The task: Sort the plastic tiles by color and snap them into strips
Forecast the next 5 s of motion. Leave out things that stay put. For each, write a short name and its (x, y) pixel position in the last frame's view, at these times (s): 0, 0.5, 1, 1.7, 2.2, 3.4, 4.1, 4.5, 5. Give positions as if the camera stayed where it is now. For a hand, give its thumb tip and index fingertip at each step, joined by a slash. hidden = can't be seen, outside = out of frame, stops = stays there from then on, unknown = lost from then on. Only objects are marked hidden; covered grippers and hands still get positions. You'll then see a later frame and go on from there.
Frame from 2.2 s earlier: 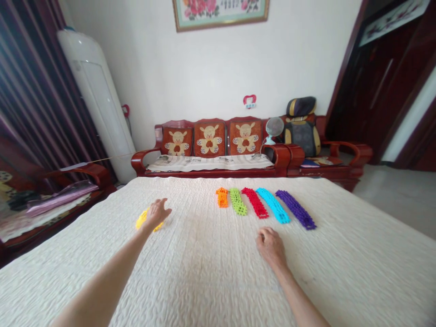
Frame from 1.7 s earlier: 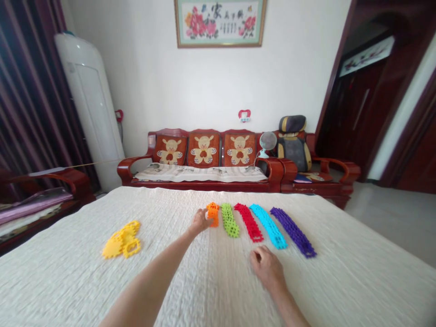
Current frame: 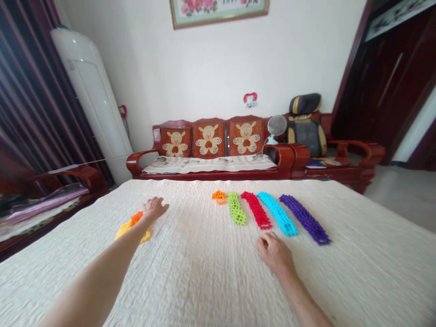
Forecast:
bunch of orange tiles: (219, 197) (220, 197) (223, 200) (155, 210) stops
bunch of green tiles: (236, 208) (236, 208) (236, 208) (236, 208) (236, 208) hidden (234, 211) (191, 218) (144, 234)
left hand: (168, 205)/(164, 201) (217, 198)/(215, 187) (223, 202)/(226, 198) (152, 210)/(157, 207) (189, 222)/(196, 216) unknown
right hand: (262, 238)/(261, 244) (262, 239)/(261, 245) (263, 239)/(261, 245) (262, 237)/(261, 243) (287, 222)/(290, 213) (298, 216)/(301, 203) (234, 219)/(239, 203) (189, 225)/(197, 212) (193, 221)/(192, 208)

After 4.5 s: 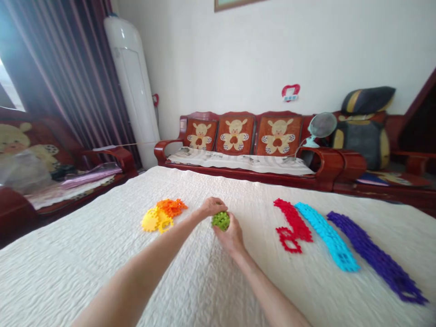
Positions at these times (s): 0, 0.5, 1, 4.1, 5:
bunch of green tiles: (221, 220) (177, 220) stops
bunch of red tiles: (294, 223) (294, 223) (289, 220) hidden (151, 240)
bunch of light blue tiles: (327, 235) (327, 235) (327, 235) (324, 235) (328, 248)
left hand: (226, 209)/(225, 209) (197, 202)/(200, 199) (265, 206)/(263, 201) unknown
right hand: (216, 226)/(225, 214) (224, 225)/(223, 210) (282, 234)/(299, 220) (330, 261)/(347, 246) (339, 261)/(357, 243)

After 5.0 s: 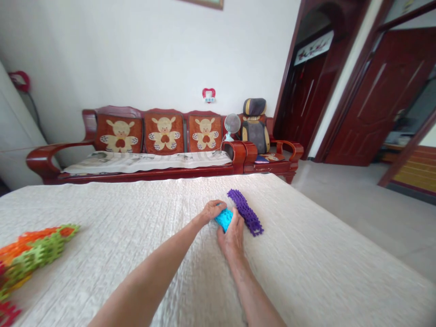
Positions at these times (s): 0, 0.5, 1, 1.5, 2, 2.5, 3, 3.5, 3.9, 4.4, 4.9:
bunch of light blue tiles: (224, 218) (175, 239) (22, 253) outside stops
bunch of purple tiles: (246, 212) (246, 212) (246, 212) (246, 212) (244, 211) (247, 214) (249, 219) (217, 230) (92, 256) (16, 289) outside
left hand: (225, 205)/(227, 207) (164, 221)/(164, 218) (11, 221)/(20, 223) (130, 211)/(136, 213) (223, 198)/(221, 195) (248, 197)/(244, 191) (253, 206)/(252, 198) (222, 210)/(221, 206) (110, 225)/(113, 218) (73, 298)/(84, 274) outside
right hand: (224, 226)/(233, 208) (161, 248)/(178, 225) outside/(30, 222) (223, 224)/(232, 207) (248, 228)/(259, 216) (249, 229)/(259, 213) (248, 229)/(261, 210) (211, 243)/(227, 217) (67, 283)/(110, 238) (141, 267)/(141, 252) (163, 271)/(168, 259)

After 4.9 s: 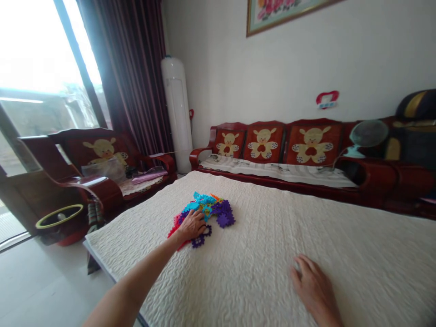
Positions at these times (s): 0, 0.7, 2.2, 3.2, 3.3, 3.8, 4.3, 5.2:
bunch of purple tiles: (208, 222) (185, 217) (185, 217) (185, 217) (185, 217) (185, 217) hidden hidden
pile of mixed-color tiles: (201, 218) (194, 218) (190, 215) (188, 214) (191, 214) (190, 213) (196, 217) (250, 250)
left hand: (206, 227)/(205, 227) (230, 215)/(231, 214) (196, 235)/(200, 236) (194, 233)/(200, 231) (195, 233)/(200, 233) (168, 204)/(169, 203) (192, 204)/(190, 204) (260, 217)/(261, 216)
right hand: (294, 265)/(294, 258) (294, 266)/(293, 260) (374, 322)/(369, 313) (326, 271)/(325, 264) (313, 262)/(311, 254) (301, 259)/(301, 256) (302, 259)/(299, 256) (323, 257)/(319, 251)

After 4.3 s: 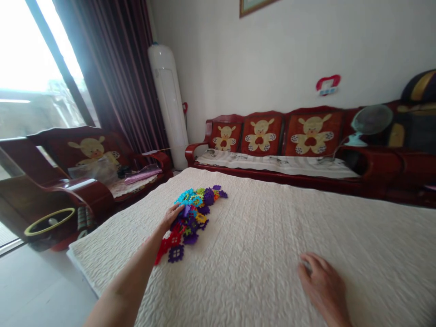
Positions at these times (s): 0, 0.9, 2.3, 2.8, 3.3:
pile of mixed-color tiles: (190, 218) (248, 251) hidden (243, 254) (243, 254)
left hand: (184, 205)/(183, 204) (257, 217)/(258, 216) unknown
right hand: (303, 262)/(300, 258) (327, 261)/(322, 252) (321, 261)/(316, 253) (319, 259)/(314, 254) (318, 258)/(313, 255)

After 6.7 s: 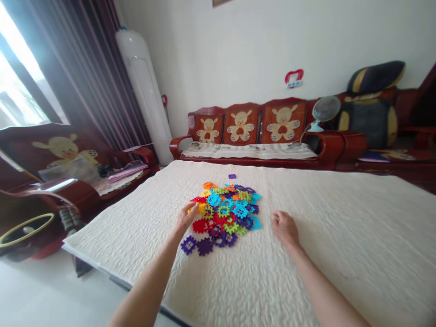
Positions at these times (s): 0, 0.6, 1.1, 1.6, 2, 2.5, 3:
pile of mixed-color tiles: (222, 214) (222, 213) (226, 209) (230, 203) stops
left hand: (198, 204)/(198, 203) (201, 250)/(196, 219) (214, 235)/(209, 208) (226, 209)/(225, 199) (227, 185)/(229, 184) (205, 186)/(204, 186) (214, 183)/(213, 181)
right hand: (277, 218)/(273, 215) (234, 247)/(245, 220) (227, 239)/(234, 213) (239, 223)/(241, 205) (237, 205)/(236, 197) (213, 235)/(209, 220) (216, 233)/(215, 226)

